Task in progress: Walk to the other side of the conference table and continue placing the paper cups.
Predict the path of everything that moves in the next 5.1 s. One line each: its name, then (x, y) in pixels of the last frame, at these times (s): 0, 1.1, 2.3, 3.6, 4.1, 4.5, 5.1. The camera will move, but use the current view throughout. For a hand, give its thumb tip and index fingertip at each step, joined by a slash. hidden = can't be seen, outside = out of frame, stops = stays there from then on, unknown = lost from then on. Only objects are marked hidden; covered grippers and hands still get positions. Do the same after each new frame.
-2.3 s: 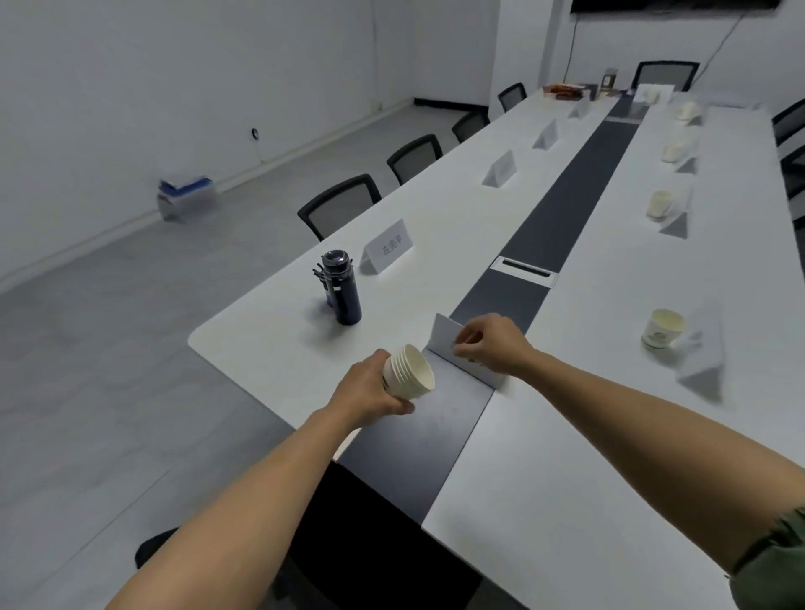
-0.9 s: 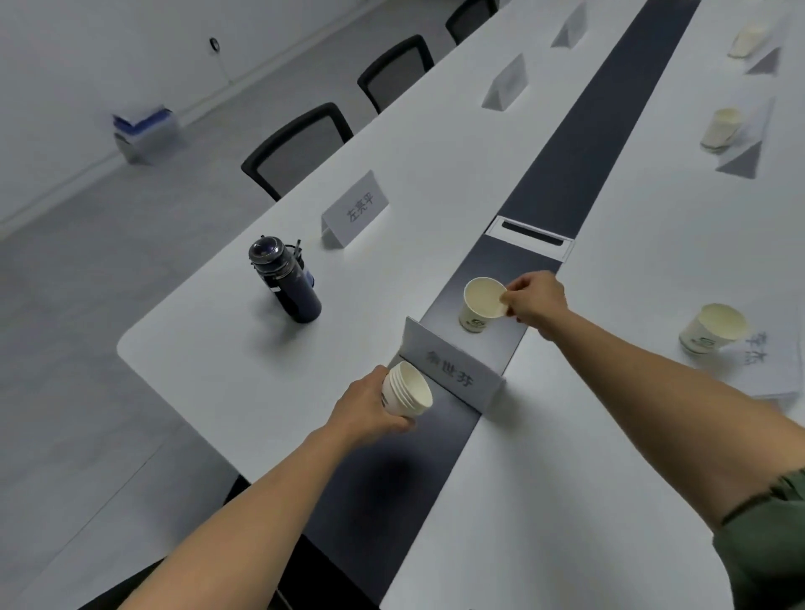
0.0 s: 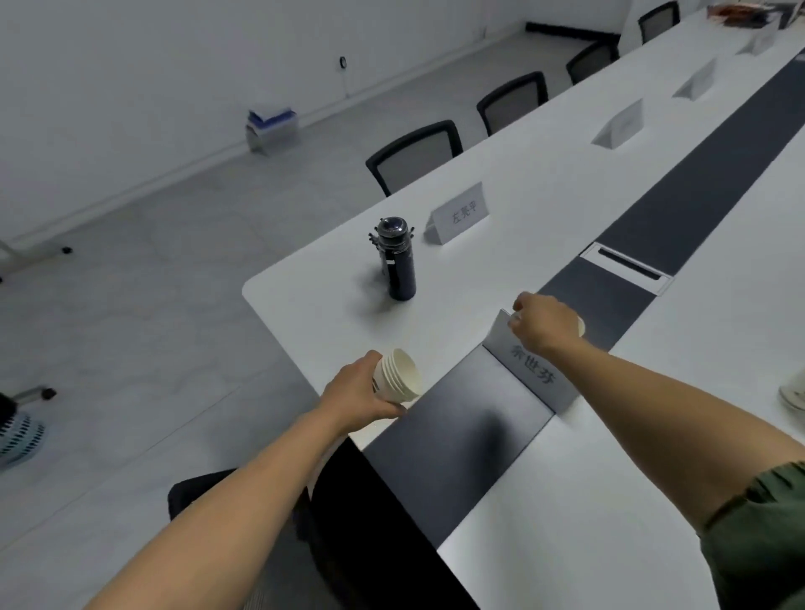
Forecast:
stack of white paper cups: (396, 376) outside outside (262, 89) (350, 75) (420, 64) (474, 97)
left hand: (405, 412)/(385, 377) outside outside (253, 99)/(265, 88) (339, 84)/(352, 76) (405, 70)/(424, 67) (459, 102)/(478, 98)
right hand: (518, 315)/(518, 307) outside (63, 202)/(73, 199) (297, 104)/(304, 107) (375, 95)/(380, 100) (430, 97)/(440, 102) (476, 125)/(483, 132)

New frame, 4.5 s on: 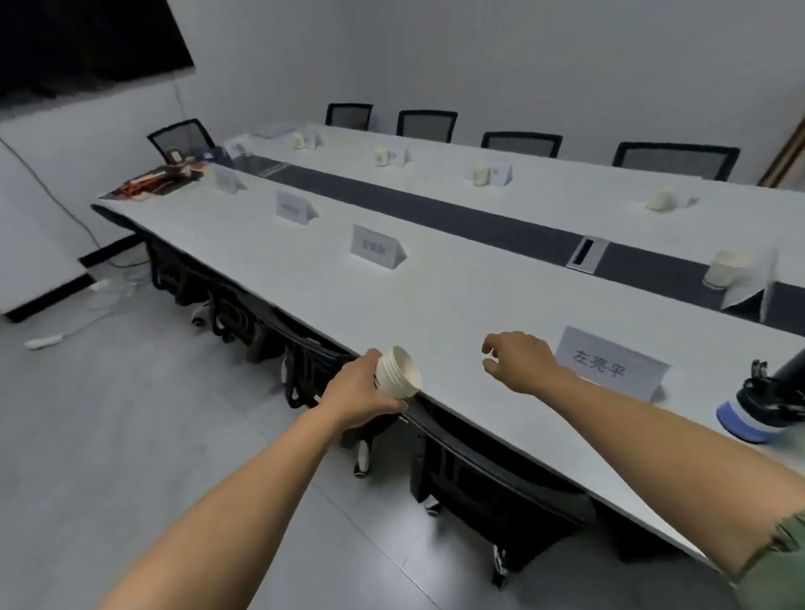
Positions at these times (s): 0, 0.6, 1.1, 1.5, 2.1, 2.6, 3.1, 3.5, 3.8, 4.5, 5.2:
stack of white paper cups: (396, 374) (488, 296) (532, 277) (550, 282) (555, 287) (544, 295) (536, 302) (491, 275) (402, 270) (198, 269) (256, 230)
white paper cup: hidden hidden hidden (564, 287) (575, 288) (619, 292) (617, 323) (617, 323) (617, 323) hidden hidden
left hand: (408, 406)/(390, 372) (487, 319)/(481, 295) (527, 297)/(529, 275) (545, 301)/(553, 279) (550, 302)/(557, 283) (537, 308)/(541, 295) (528, 315)/(533, 299) (487, 293)/(488, 272) (401, 289)/(397, 268) (197, 287)/(198, 267) (251, 244)/(255, 229)
right hand: (489, 356)/(486, 347) (548, 296)/(549, 293) (547, 279)/(552, 282) (569, 289)/(573, 288) (586, 290)/(585, 287) (642, 297)/(642, 292) (635, 322)/(647, 320) (574, 270)/(578, 269) (460, 259)/(462, 259) (254, 254)/(259, 255) (268, 222)/(275, 226)

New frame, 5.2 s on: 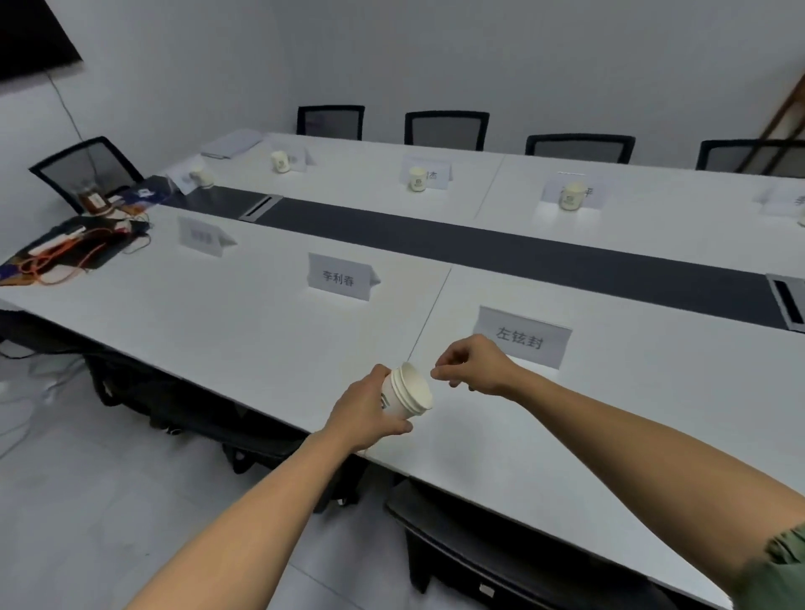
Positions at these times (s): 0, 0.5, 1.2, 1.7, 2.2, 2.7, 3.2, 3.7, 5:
stack of white paper cups: (405, 391) (454, 349) (473, 323) (475, 337) (463, 325) (346, 323) (115, 390) (124, 330) (245, 241)
white paper cup: hidden hidden (513, 291) (529, 302) stops
left hand: (412, 426)/(396, 384) (453, 375)/(449, 342) (475, 342)/(470, 317) (478, 353)/(470, 330) (467, 344)/(458, 320) (355, 346)/(341, 317) (123, 418)/(109, 387) (128, 352)/(122, 325) (237, 258)/(245, 239)
right hand: (431, 373)/(440, 375) (467, 354)/(474, 351) (534, 289)/(531, 290) (544, 304)/(542, 306) (541, 287)/(547, 291) (412, 283)/(417, 285) (225, 335)/(231, 334) (212, 297)/(218, 297) (261, 246)/(262, 247)

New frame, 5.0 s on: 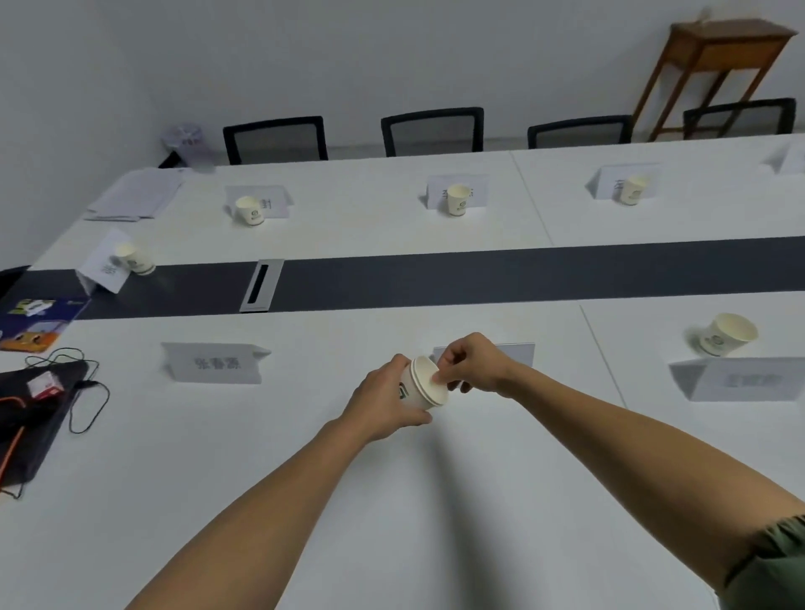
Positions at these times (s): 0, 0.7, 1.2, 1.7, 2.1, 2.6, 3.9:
stack of white paper cups: (421, 382) (415, 388) (398, 408) (283, 457) outside outside (211, 315)
white paper cup: hidden (476, 311) (473, 328) stops
left hand: (431, 418)/(413, 377) (427, 412)/(408, 381) (412, 429)/(391, 396) (302, 484)/(276, 441) outside outside (132, 422)/(141, 405)
right hand: (438, 377)/(443, 379) (496, 309)/(497, 304) (485, 321)/(493, 318) (363, 357)/(368, 355) (115, 528)/(131, 517) outside (219, 317)/(228, 314)

